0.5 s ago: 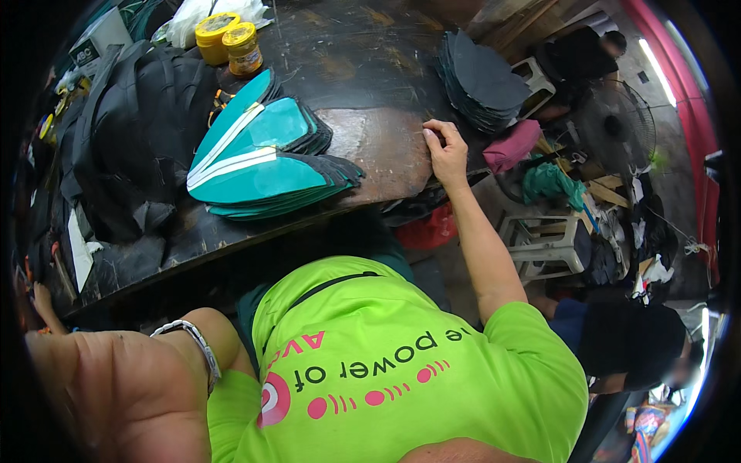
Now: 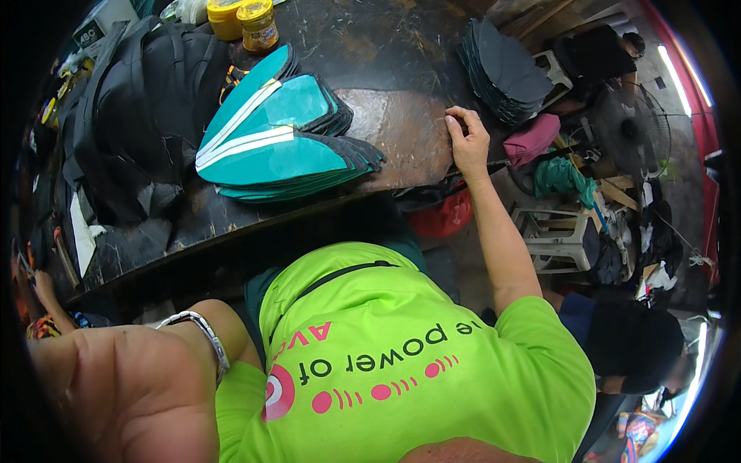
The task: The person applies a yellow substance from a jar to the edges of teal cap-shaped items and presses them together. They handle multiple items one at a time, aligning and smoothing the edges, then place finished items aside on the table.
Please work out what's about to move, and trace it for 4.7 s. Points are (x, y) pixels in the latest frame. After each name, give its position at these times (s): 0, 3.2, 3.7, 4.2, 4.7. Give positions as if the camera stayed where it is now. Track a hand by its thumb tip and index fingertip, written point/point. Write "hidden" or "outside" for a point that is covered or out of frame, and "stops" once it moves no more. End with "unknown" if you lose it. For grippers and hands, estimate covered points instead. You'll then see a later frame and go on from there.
right hand: (449, 118)/(449, 112) (449, 111)/(450, 104) (449, 112)/(450, 105) (442, 104)/(443, 99) (442, 98)/(446, 110)

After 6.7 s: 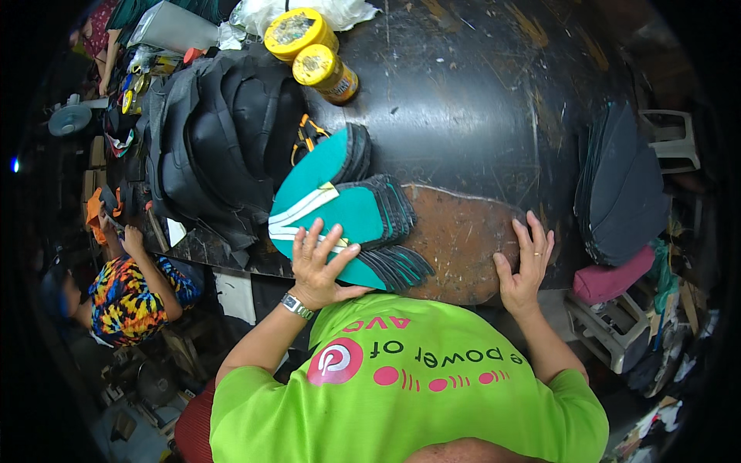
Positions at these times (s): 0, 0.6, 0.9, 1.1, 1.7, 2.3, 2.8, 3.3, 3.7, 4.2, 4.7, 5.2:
small glass glue jar: (333, 81) (333, 81) (333, 81) (333, 81) (386, 90) stops
small yellow jar lid: (314, 65) (314, 65) (314, 65) (314, 65) (386, 76) (370, 69) stops
left hand: (370, 286)/(357, 245) (351, 279)/(343, 227) (343, 208)/(322, 161) (347, 205)/(322, 151) (321, 208)/(307, 173) (361, 314)/(348, 304) (398, 304)/(365, 312) (400, 301)/(371, 310) (397, 299)/(370, 308) (395, 306)/(372, 307) (379, 333)/(357, 340) (379, 343)/(358, 347)
right hand: (496, 255)/(515, 222) (502, 256)/(519, 223) (461, 173)/(471, 136) (335, 108)/(337, 46) (378, 106)/(379, 54) (409, 214)/(407, 170) (412, 212)/(408, 175) (428, 200)/(416, 166) (430, 193)/(416, 157) (422, 167)/(412, 129) (428, 342)/(410, 337) (424, 185)/(417, 156)

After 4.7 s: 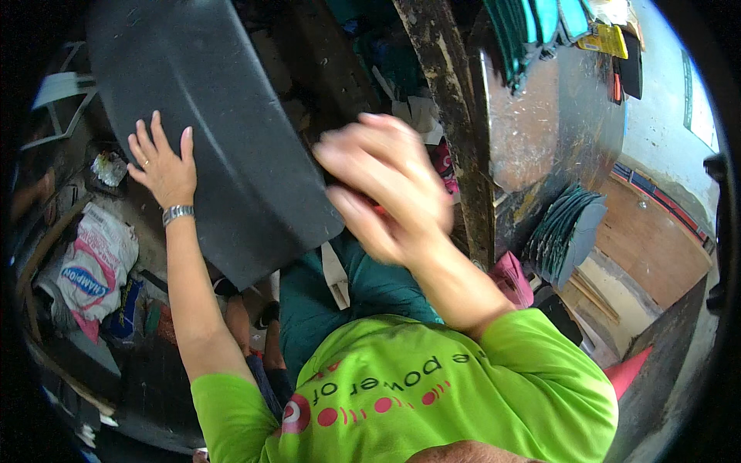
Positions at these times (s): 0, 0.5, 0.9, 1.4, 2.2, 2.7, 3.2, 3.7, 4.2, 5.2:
wooden-handled hammer: hidden hidden hidden hidden (360, 130) (581, 176) (571, 172) (581, 174) stops
left hand: (187, 128)/(155, 111) (177, 140)/(150, 118) (170, 142)/(146, 121) (174, 142)/(147, 123) (189, 132)/(153, 111) (216, 158)/(168, 108) (205, 165)/(159, 115) (192, 164)/(156, 116) (292, 138)/(278, 117) outside/(261, 1)
right hand: (344, 171)/(341, 130) (372, 70)/(401, 52) (394, 75)/(407, 66) (395, 53)/(399, 49) (353, 169)/(349, 144) (526, 196)/(532, 179) (518, 191)/(510, 181) (515, 193)/(503, 180) (493, 271)/(480, 257) (342, 262)/(329, 252)

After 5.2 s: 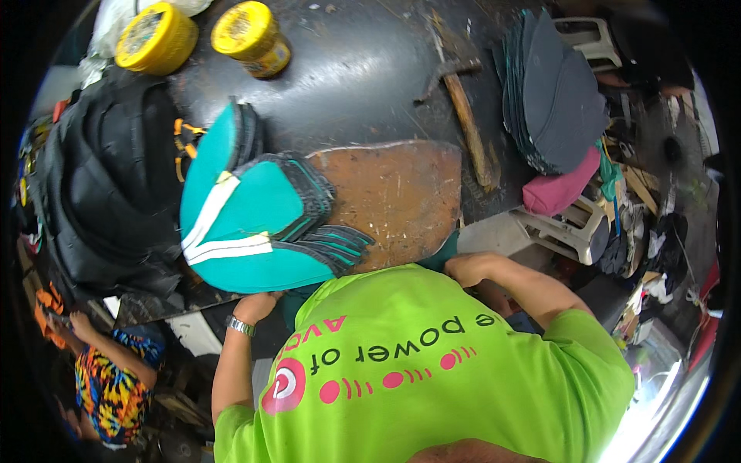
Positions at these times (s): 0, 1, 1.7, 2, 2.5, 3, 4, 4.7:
small glass glue jar: (261, 49) (261, 49) (261, 49) (261, 49) (263, 26) (263, 22) (455, 128) (415, 32)
small yellow jar lid: (242, 28) (242, 28) (242, 28) (242, 28) (249, 2) outside (506, 165) (476, 177)
wooden-handled hammer: (465, 119) (465, 119) (429, 81) (429, 80) (432, 95) (488, 150) (526, 188) (526, 188)
left hand: (281, 287)/(281, 279) (318, 280)/(318, 273) (330, 304)/(331, 294) (240, 125)/(201, 77) (284, 31)/(246, 10) (289, 20)/outside (450, 156)/(451, 90) (400, 56)/(403, 9)
right hand: (454, 287)/(447, 286) (401, 134)/(409, 111) (442, 82)/(426, 56) (449, 74)/(428, 56) (438, 88)/(426, 63) (525, 162)/(531, 147) (529, 144)/(490, 141) (479, 172)/(485, 149)

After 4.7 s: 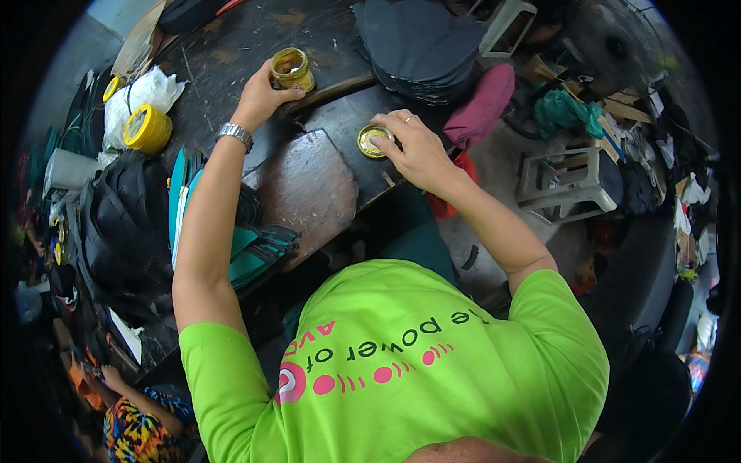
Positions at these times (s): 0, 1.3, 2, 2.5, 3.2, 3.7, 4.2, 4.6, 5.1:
stack of dark grey fabric panels: (419, 46) (427, 51) (427, 37) (276, 153) (191, 398) (157, 366) (142, 341) (147, 331) (149, 325)
large pile of black fabric pieces: (127, 237) (127, 237) (127, 237) (127, 237) (128, 235) (140, 210) (132, 220) (123, 196) (123, 196)
left hand: (297, 93)/(286, 62) (423, 55)/(392, 57) (392, 1)/outside (264, 228)/(222, 196) (228, 434)/(216, 411) (185, 382)/(184, 360) (160, 340)/(166, 327) (171, 336)/(194, 331) (176, 347)/(186, 342)
right hand: (376, 136)/(376, 119) (454, 19)/(450, 28) outside (404, 8)/outside (180, 315)/(145, 320) (167, 262)/(138, 260) (158, 243)/(145, 254) (267, 183)/(276, 169) (372, 149)/(359, 124)

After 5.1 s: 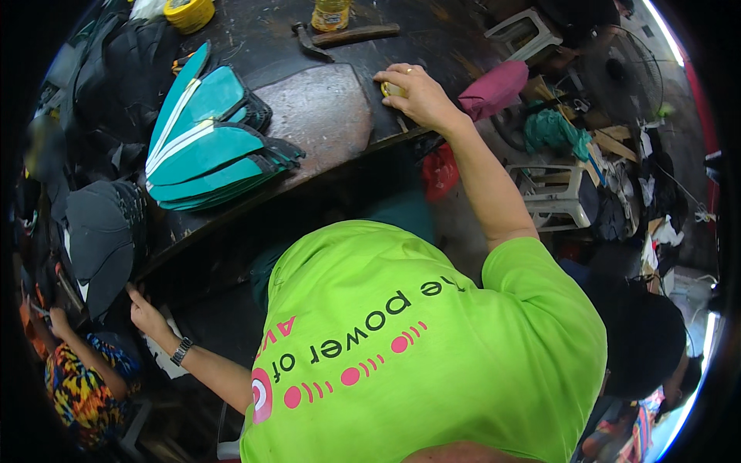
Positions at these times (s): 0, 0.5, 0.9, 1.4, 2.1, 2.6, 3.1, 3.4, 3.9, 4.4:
small glass glue jar: (331, 13) (331, 13) (331, 13) (331, 13) (329, 9) (372, 14) (384, 35) (385, 30) (382, 25) (382, 25)
small yellow jar lid: (393, 89) (404, 74) (404, 74) (403, 75) (417, 72) (431, 69) stops
wooden-handled hammer: (347, 36) (347, 36) (347, 36) (347, 36) (344, 36) (412, 34) (418, 40) stops
left hand: (126, 283)/(138, 281) (129, 282)/(134, 282) (150, 279)/(146, 276) (237, 212)/(231, 207) (310, 55)/(311, 53) (363, 54)/(364, 46) (378, 82)/(373, 70) (336, 118)/(335, 88) (173, 141)/(159, 132) (180, 131)/(154, 123)
right hand: (385, 101)/(379, 76) (491, 65)/(489, 45) (516, 88)/(509, 59) (389, 80)/(389, 54) (315, 13)/outside (368, 28)/outside (391, 57)/(382, 23) (393, 54)/(391, 10) (393, 80)/(387, 54) (385, 57)/(387, 62)

